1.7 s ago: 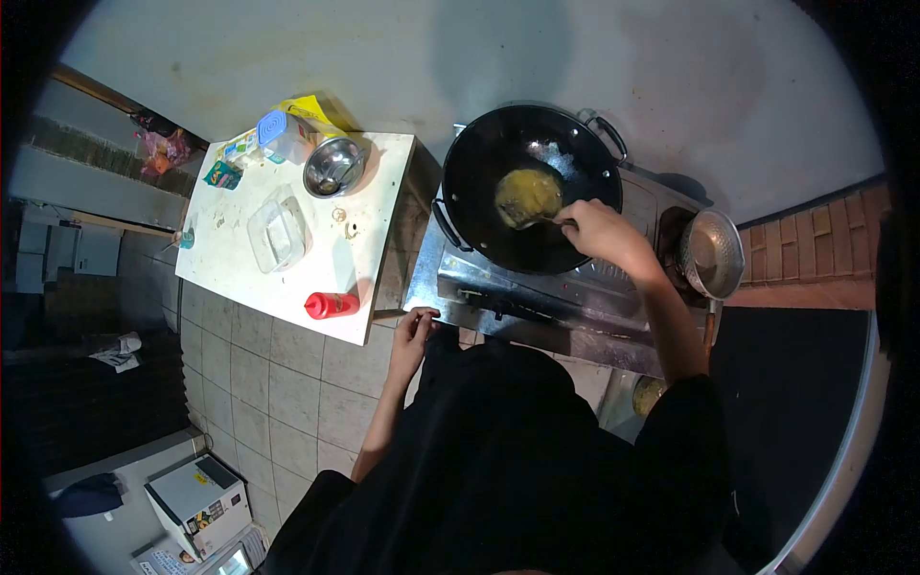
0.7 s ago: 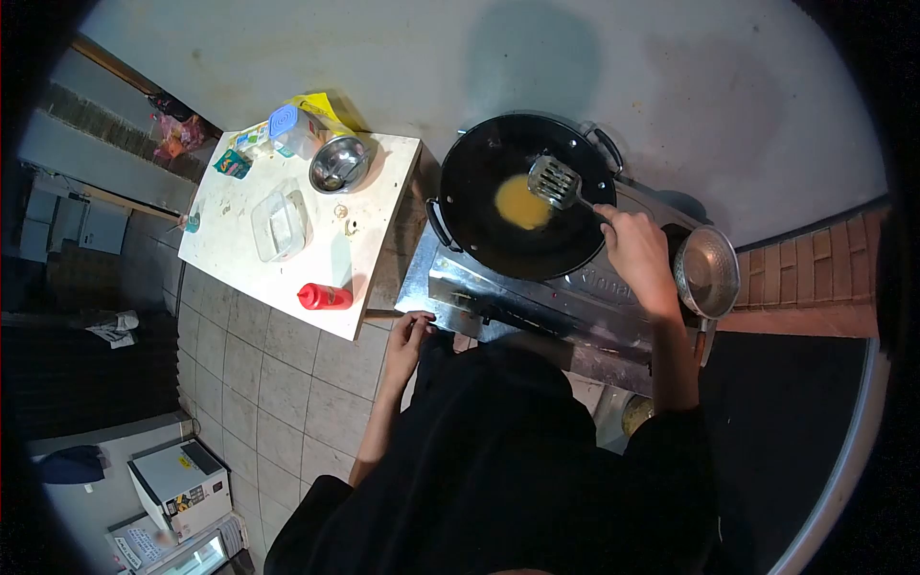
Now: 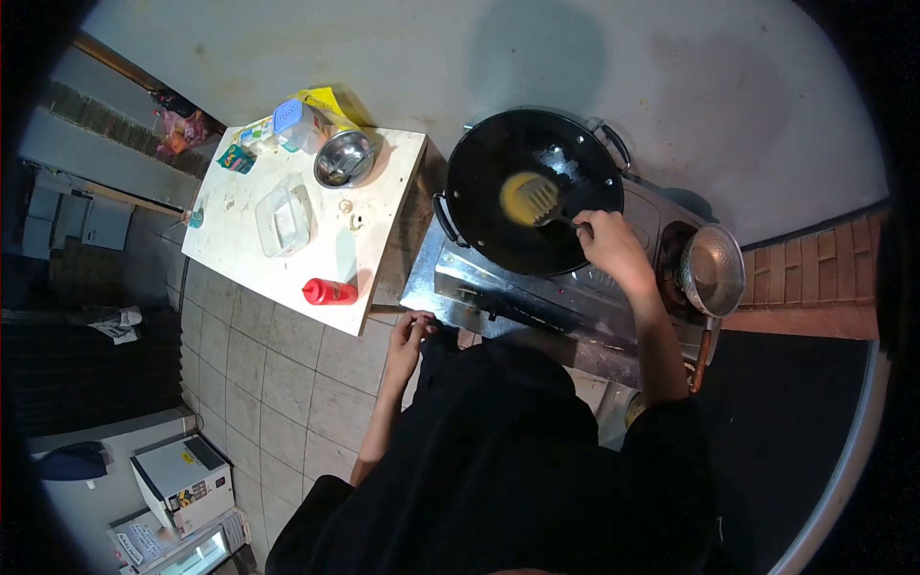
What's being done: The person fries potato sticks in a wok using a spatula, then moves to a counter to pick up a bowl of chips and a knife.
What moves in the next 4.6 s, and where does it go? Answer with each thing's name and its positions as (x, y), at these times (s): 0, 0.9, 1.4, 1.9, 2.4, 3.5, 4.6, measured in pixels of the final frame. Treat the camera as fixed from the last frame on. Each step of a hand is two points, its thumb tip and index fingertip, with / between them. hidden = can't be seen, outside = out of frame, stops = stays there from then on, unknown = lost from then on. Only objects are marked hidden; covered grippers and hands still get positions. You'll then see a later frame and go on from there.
slotted metal spatula: (561, 216) (547, 224) (543, 221) (543, 221) (543, 221) hidden hidden
left hand: (425, 317)/(433, 317) (421, 303)/(430, 304) (395, 263)/(425, 268) (412, 366)/(455, 322) (456, 496)/(470, 492) outside outside
right hand: (584, 230)/(581, 220) (569, 266)/(574, 252) (507, 298)/(535, 269) (464, 367)/(496, 344) outside/(452, 569) outside outside

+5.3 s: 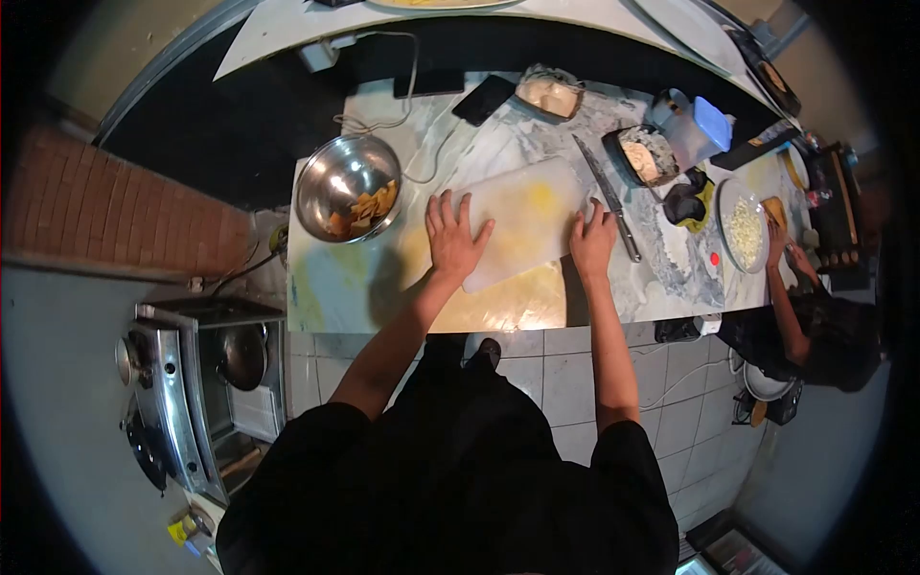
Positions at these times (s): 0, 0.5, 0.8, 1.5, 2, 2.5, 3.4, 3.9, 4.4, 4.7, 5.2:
white plastic cutting board: (513, 221) (504, 262) stops
long kitchen knife: (608, 197) (600, 204) (585, 208) (597, 222) stops
steel bowl of orange chips: (348, 188) (348, 188) (346, 189) (393, 220) (521, 227) (515, 254) (481, 241) (468, 204) (432, 202) (417, 188) (392, 208)
left hand: (488, 222)/(464, 196) (468, 256)/(451, 226) (362, 234)/(353, 236) (389, 285)/(376, 269) (441, 309)/(400, 270) (458, 290)/(431, 253) (353, 278)/(360, 257) (328, 250)/(336, 234) (296, 241)/(316, 226) (283, 239)/(308, 223) (274, 242)/(299, 227)
right hand: (581, 218)/(597, 202) (586, 270)/(599, 248) (616, 232)/(625, 213) (513, 280)/(518, 245) (552, 270)/(546, 262) (550, 293)/(545, 288) (516, 278)/(509, 280) (490, 257)/(481, 253) (447, 253)/(438, 253) (431, 233)/(423, 236) (417, 244)/(408, 246)

